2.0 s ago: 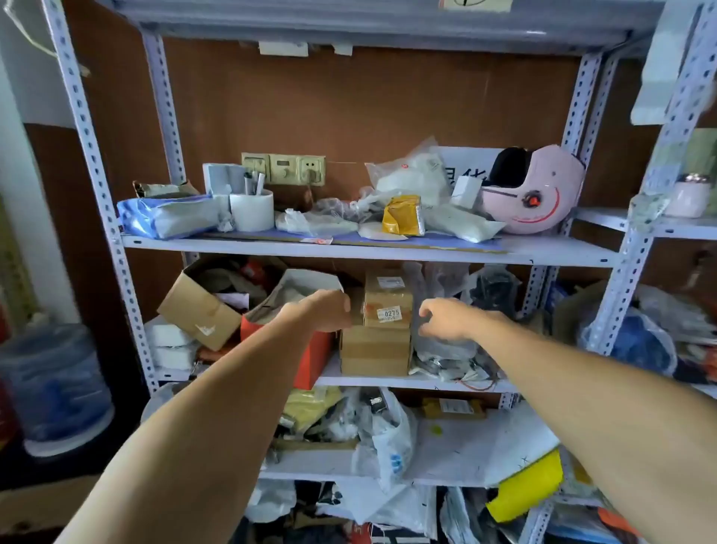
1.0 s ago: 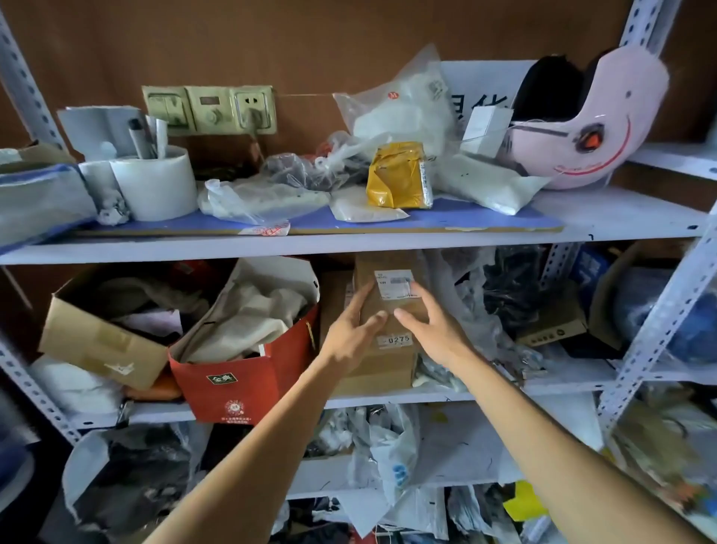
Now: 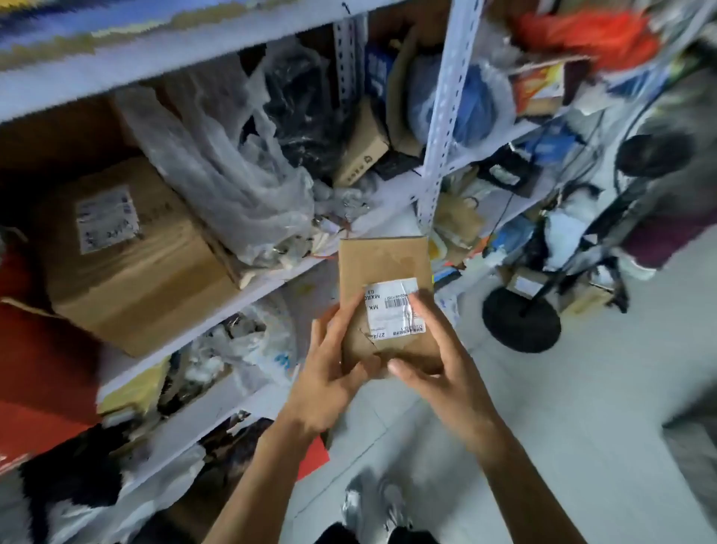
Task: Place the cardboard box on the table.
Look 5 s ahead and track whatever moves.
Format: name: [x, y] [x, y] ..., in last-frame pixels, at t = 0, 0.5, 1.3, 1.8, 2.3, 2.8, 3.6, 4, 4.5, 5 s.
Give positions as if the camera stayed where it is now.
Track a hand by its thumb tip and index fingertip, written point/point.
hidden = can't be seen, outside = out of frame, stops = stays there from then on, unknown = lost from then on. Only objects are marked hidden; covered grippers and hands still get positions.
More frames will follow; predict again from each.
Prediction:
small sealed cardboard box: [388, 305] outside outside hidden hidden hidden hidden hidden hidden hidden
left hand: [378, 361]/[362, 292] [678, 488]/outside outside unknown
right hand: [391, 361]/[409, 294] [712, 520]/outside unknown

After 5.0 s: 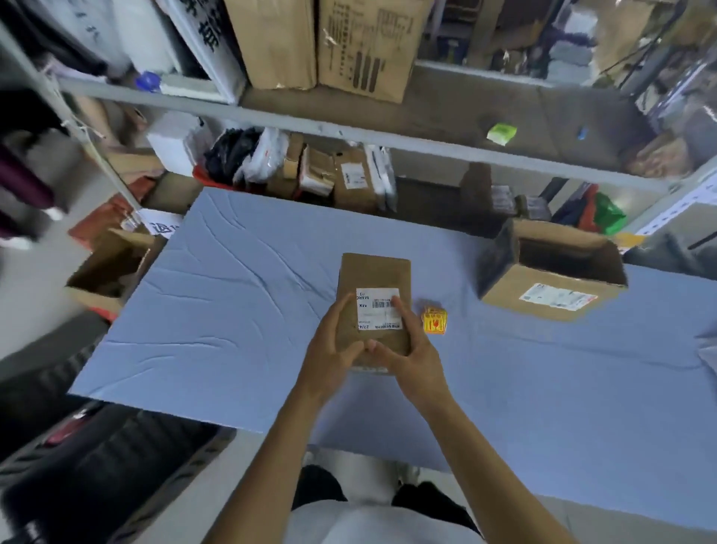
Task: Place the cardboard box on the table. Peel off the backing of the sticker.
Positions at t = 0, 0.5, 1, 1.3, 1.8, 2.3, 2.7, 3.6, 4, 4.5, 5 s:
small sealed cardboard box: [374, 310] [381, 337] [372, 358] [372, 350] [356, 329] stops
yellow and red fragile sticker: [434, 321] [434, 321] [434, 321] [434, 321] [434, 321] [434, 321] [434, 321] [432, 322] [435, 325] [432, 327] [429, 343]
left hand: [367, 339]/[356, 292] [377, 365]/[366, 327] [398, 400]/[370, 367] [397, 389]/[363, 355] [326, 354]/[320, 326] [417, 375]/[418, 361] [431, 330]/[424, 307] [427, 330]/[423, 314] [427, 329]/[432, 322] [431, 329]/[427, 305] [428, 345]/[434, 336]
right hand: [369, 343]/[390, 297] [386, 365]/[394, 328] [387, 370]/[392, 343] [389, 374]/[390, 345] [379, 352]/[382, 319] [422, 351]/[429, 325] [438, 331]/[446, 312] [435, 333]/[440, 312] [434, 332]/[435, 316] [439, 331]/[435, 324] [441, 348]/[444, 331]

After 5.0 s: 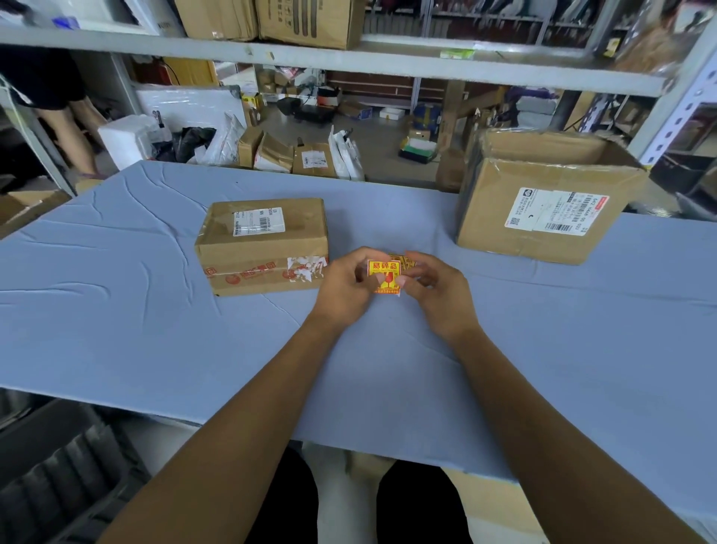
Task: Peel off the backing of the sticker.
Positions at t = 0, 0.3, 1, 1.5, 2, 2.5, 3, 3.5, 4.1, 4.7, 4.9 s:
yellow and red fragile sticker: [384, 277] [364, 318] [357, 335] [340, 328] [361, 331] [363, 330] [362, 331] stops
left hand: [381, 275]/[388, 261] [356, 305]/[361, 303] [341, 316]/[335, 310] [334, 313]/[327, 307] [358, 327]/[364, 326] [356, 326]/[365, 326] [355, 325]/[366, 327] [359, 326]/[366, 331] stops
right hand: [399, 278]/[403, 255] [371, 311]/[375, 320] [374, 318]/[370, 329] [364, 330]/[362, 336] [372, 323]/[365, 334] [372, 326]/[366, 332] [370, 326]/[366, 336] [374, 328]/[367, 340] [366, 331]/[365, 335] [374, 331]/[366, 336] [374, 329]/[365, 334]

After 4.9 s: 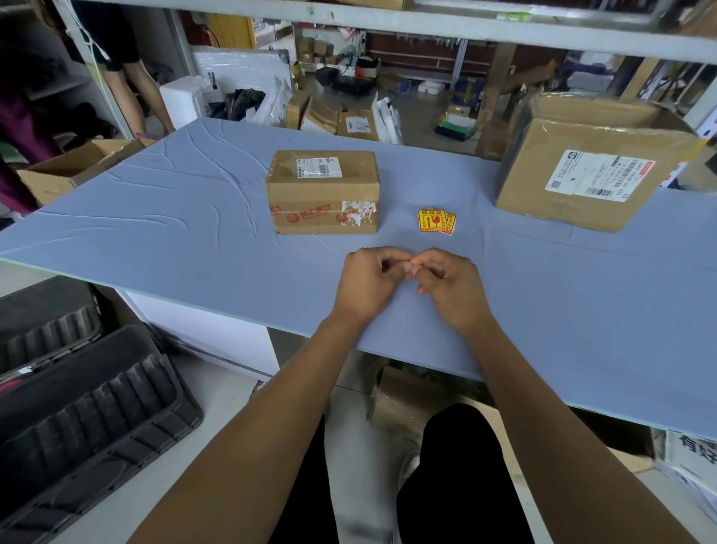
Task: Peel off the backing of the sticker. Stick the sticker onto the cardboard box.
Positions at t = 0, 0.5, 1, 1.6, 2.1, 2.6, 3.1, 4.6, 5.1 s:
yellow and red fragile sticker: [408, 266] [412, 254] [408, 249] [397, 251] [371, 227] [357, 206] [357, 206] [353, 203] [352, 203]
white sticker backing paper: hidden [424, 260] [451, 258] [458, 257] stops
left hand: [406, 263]/[412, 264] [384, 250]/[391, 252] [376, 248]/[384, 248] [380, 240]/[370, 229] [351, 231]/[354, 226] [341, 201]/[332, 199] [342, 200]/[333, 204] [350, 197]/[313, 175] [326, 227]/[310, 169]
right hand: [418, 265]/[408, 269] [446, 267]/[441, 272] [449, 266]/[448, 272] [420, 247]/[410, 249] [385, 218]/[384, 222] [369, 198]/[374, 211] [363, 192]/[375, 173] [358, 199]/[374, 181] [362, 218]/[373, 179]

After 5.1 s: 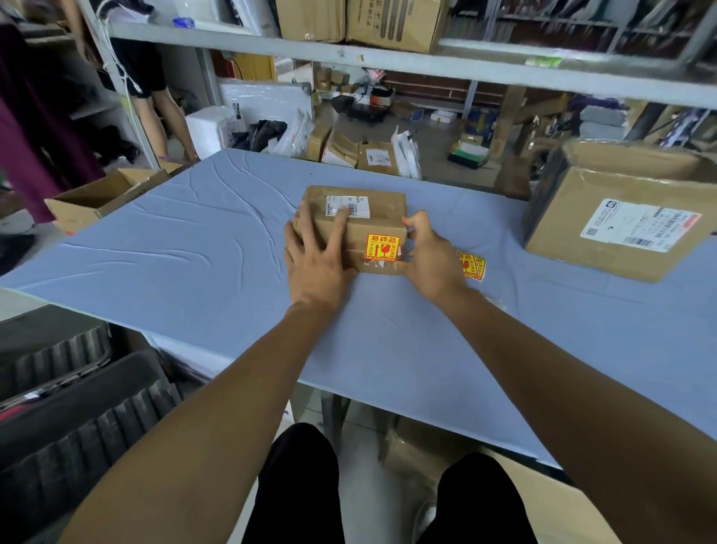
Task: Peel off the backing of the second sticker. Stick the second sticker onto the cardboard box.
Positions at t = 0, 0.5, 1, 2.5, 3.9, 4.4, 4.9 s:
small sealed cardboard box: [353, 228] [353, 228] [353, 228] [353, 228] [353, 228] [356, 226] [392, 222]
yellow and red fragile sticker: [382, 248] [382, 248] [382, 248] [382, 248] [382, 248] [382, 248] [423, 249]
white sticker backing paper: [497, 303] [485, 310] [479, 318] [480, 321] hidden hidden hidden
left hand: [353, 270]/[340, 212] [465, 322]/[460, 286] [468, 309]/[481, 309] [478, 320]/[481, 322] [563, 163]/[565, 171] [348, 216]/[331, 210] [347, 232]/[357, 194]
right hand: [391, 263]/[404, 224] [500, 310]/[492, 304] [490, 321]/[486, 317] [484, 326]/[491, 329] [658, 166]/[661, 184] [413, 231]/[417, 201] [433, 241]/[429, 210]

